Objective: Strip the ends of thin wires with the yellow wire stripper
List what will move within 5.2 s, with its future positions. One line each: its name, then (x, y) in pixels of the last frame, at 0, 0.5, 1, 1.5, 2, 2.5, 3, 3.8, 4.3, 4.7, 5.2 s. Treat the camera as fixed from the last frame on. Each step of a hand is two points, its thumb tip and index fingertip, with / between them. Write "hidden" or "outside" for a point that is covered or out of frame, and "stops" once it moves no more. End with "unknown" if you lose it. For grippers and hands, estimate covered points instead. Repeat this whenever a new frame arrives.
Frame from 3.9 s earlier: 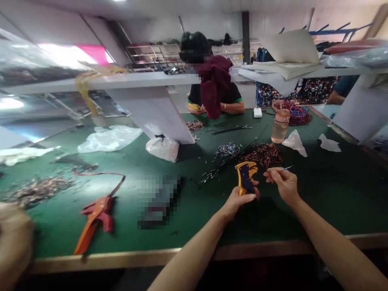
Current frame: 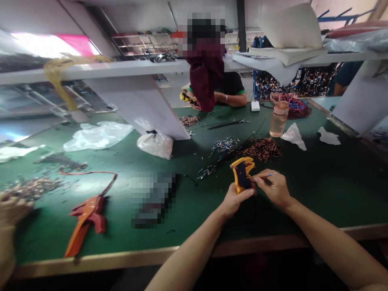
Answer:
yellow and blue wire stripper: (242, 173) (242, 175) (246, 176) (248, 178) (248, 179) (239, 172) (238, 170) (236, 171) (248, 176) (239, 171) (244, 174)
thin black wire: (262, 177) (263, 177) (272, 164) (264, 168) (265, 168) (271, 165) (263, 170) (276, 160) (272, 167) (272, 171) (260, 180)
left hand: (257, 191)/(254, 191) (255, 188)/(250, 189) (252, 195)/(257, 186) (253, 200)/(260, 189) (259, 198)/(260, 194) (252, 188)/(254, 182) (250, 188)/(255, 175) (250, 184)/(251, 174) (260, 195)/(259, 180) (253, 189)/(254, 175) (258, 194)/(258, 188)
right hand: (254, 177)/(251, 182) (256, 175)/(254, 181) (266, 163)/(264, 170) (264, 164)/(263, 172) (264, 165)/(263, 172) (266, 162)/(265, 169) (257, 170)/(257, 175) (274, 157)/(271, 162) (267, 165)/(264, 169) (266, 171)/(264, 175) (256, 178)/(255, 183)

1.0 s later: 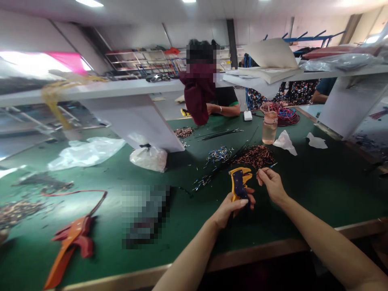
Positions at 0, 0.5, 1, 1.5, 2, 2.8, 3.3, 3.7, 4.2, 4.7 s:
yellow and blue wire stripper: (240, 184) (242, 186) (242, 186) (233, 180) (232, 178) (230, 179) (242, 183) (233, 179) (238, 181) (236, 183)
thin black wire: (264, 170) (257, 174) (257, 174) (263, 171) (256, 176) (268, 166) (264, 173) (264, 177) (253, 186) (251, 187)
left hand: (246, 202)/(252, 192) (248, 207)/(255, 195) (253, 204)/(255, 200) (246, 195)/(248, 189) (244, 195)/(249, 182) (245, 191)/(245, 181) (254, 202)/(253, 187) (247, 196)/(248, 182) (252, 200)/(252, 194) (253, 197)/(247, 205)
right hand: (258, 170)/(257, 176) (257, 171)/(257, 179) (256, 172)/(256, 179) (258, 169)/(258, 175) (251, 176)/(252, 182) (266, 163)/(264, 168) (259, 171)/(257, 176) (258, 177)/(257, 181) (249, 184)/(248, 189) (248, 186)/(246, 192)

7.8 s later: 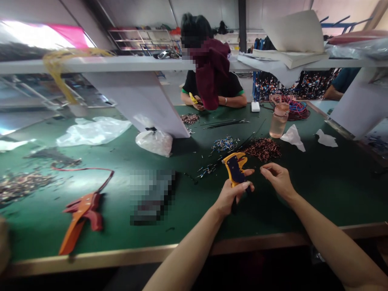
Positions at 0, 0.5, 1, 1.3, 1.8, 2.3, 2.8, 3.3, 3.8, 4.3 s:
yellow and blue wire stripper: (235, 168) (237, 169) (244, 174) (241, 174) (238, 173) (207, 165) (199, 162) (213, 165) (222, 165) (244, 159)
thin black wire: (265, 168) (268, 170) (259, 179) (258, 180) (263, 176) (242, 192) (236, 183) (267, 166) (253, 172) (254, 181)
left hand: (249, 184)/(252, 173) (252, 185)/(253, 173) (259, 193)/(258, 192) (257, 189)/(253, 193) (253, 182)/(250, 183) (222, 165)/(222, 163) (217, 164)/(217, 160) (229, 168)/(230, 163) (237, 174)/(239, 168) (258, 177)/(258, 167)
right hand: (260, 171)/(259, 172) (264, 168)/(262, 171) (255, 180)/(252, 183) (254, 181)/(250, 184) (259, 174)/(257, 180) (244, 189)/(239, 191) (235, 182)/(228, 182) (268, 174)/(261, 171) (254, 175)/(249, 176) (250, 186)/(244, 182)

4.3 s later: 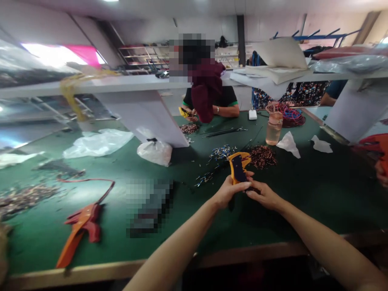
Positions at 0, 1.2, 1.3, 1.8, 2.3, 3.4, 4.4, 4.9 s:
yellow and blue wire stripper: (238, 167) (216, 169) (215, 167) (229, 171) (241, 179) (245, 184) (229, 171) (232, 172)
thin black wire: (249, 188) (255, 178) (256, 177) (262, 172) (264, 173) (261, 175) (261, 174) (254, 179)
left hand: (251, 184)/(253, 175) (232, 181)/(235, 176) (232, 181)/(235, 175) (238, 193)/(245, 180) (238, 209)/(251, 191) (248, 206)/(254, 201) (239, 189)/(246, 183) (241, 191)/(248, 181)
right hand: (246, 193)/(240, 189) (254, 179)/(254, 173) (255, 177)/(254, 172) (265, 169)/(260, 171) (265, 170)/(261, 172) (263, 173)/(260, 175) (259, 171)/(259, 178) (253, 181)/(252, 180)

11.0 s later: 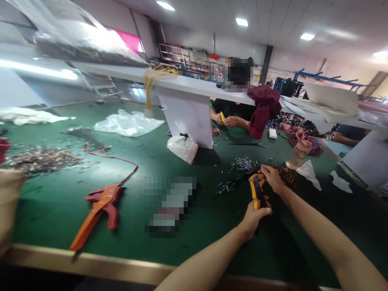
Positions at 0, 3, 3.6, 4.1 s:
yellow and blue wire stripper: (256, 191) (294, 191) (291, 193) (291, 192)
left hand: (272, 210)/(268, 200) (253, 176)/(252, 169) (232, 179)/(232, 182) (236, 174)/(236, 177)
right hand: (259, 167)/(258, 168) (283, 195)/(281, 191) (280, 198)/(278, 194) (279, 200)/(279, 194)

